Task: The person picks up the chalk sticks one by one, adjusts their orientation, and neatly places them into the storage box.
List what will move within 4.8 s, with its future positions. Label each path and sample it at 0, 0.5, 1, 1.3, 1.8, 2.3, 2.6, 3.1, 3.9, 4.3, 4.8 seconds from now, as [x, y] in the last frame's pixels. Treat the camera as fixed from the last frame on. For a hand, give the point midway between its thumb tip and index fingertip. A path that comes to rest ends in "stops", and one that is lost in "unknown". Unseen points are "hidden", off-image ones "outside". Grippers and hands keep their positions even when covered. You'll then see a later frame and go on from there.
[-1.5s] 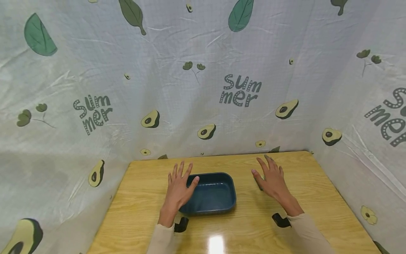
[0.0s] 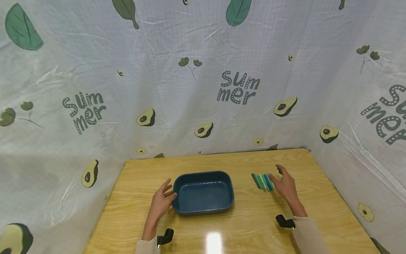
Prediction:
pale green chalk stick: [271, 180] [271, 180] [271, 180] [271, 180] [271, 180] [271, 180] [271, 179] [272, 180] [275, 177] [272, 175] [262, 175]
right hand: [271, 169] [274, 172] [275, 177] [274, 180] [272, 180] [273, 179] [273, 180] [275, 181] [274, 177] [270, 174] [261, 173]

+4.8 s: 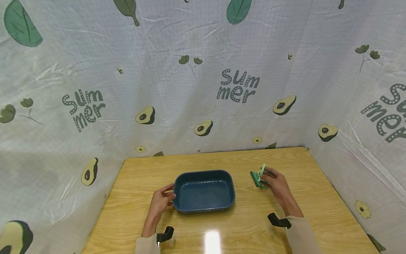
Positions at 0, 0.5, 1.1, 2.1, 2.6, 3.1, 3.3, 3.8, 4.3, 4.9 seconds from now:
pale green chalk stick: [261, 173] [250, 173] [234, 175] [205, 183] [197, 188] [192, 192] [192, 192] [181, 197] stops
right hand: [260, 171] [249, 170] [232, 172] [204, 180] [195, 185] [191, 190] [191, 191] [193, 187] [203, 178] [224, 170]

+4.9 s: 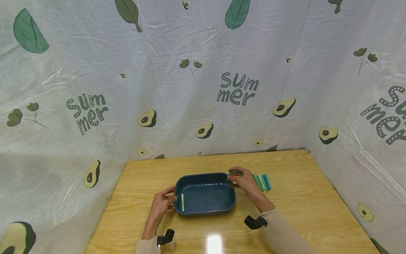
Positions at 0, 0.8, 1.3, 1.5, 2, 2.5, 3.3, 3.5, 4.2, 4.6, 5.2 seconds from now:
right hand: [226, 173] [255, 172] [266, 173] [270, 175] [271, 178] [271, 180] [268, 180] [268, 180] [270, 180] [269, 179] [269, 172]

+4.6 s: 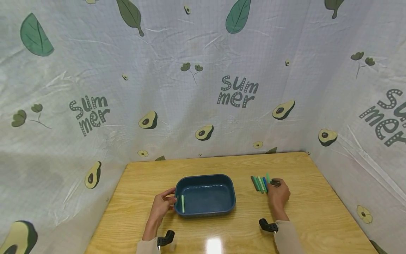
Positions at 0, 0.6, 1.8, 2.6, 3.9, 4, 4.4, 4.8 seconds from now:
green chalk stick: [269, 179] [270, 177] [251, 176] [229, 179] [198, 197] [197, 198] [193, 200] [191, 202]
right hand: [269, 181] [269, 175] [250, 172] [228, 176] [195, 194] [194, 194] [191, 198] [189, 199]

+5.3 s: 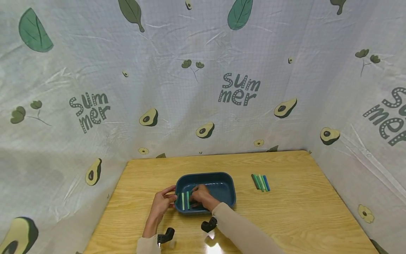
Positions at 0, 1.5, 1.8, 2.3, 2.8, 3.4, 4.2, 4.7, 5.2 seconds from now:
right hand: [188, 196] [205, 179] [213, 175] [232, 171] [251, 172] [265, 172] [271, 179] [270, 182] [268, 182]

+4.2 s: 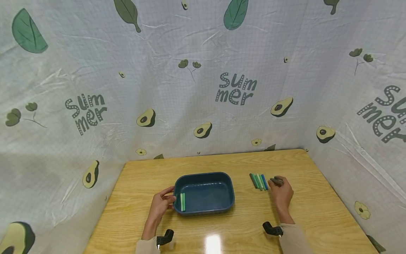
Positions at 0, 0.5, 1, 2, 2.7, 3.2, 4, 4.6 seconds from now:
blue chalk stick: [265, 182] [265, 182] [265, 182] [264, 180] [265, 176] [265, 174] [256, 174] [242, 177]
right hand: [269, 178] [268, 180] [266, 181] [264, 181] [265, 177] [264, 175] [255, 172] [241, 174]

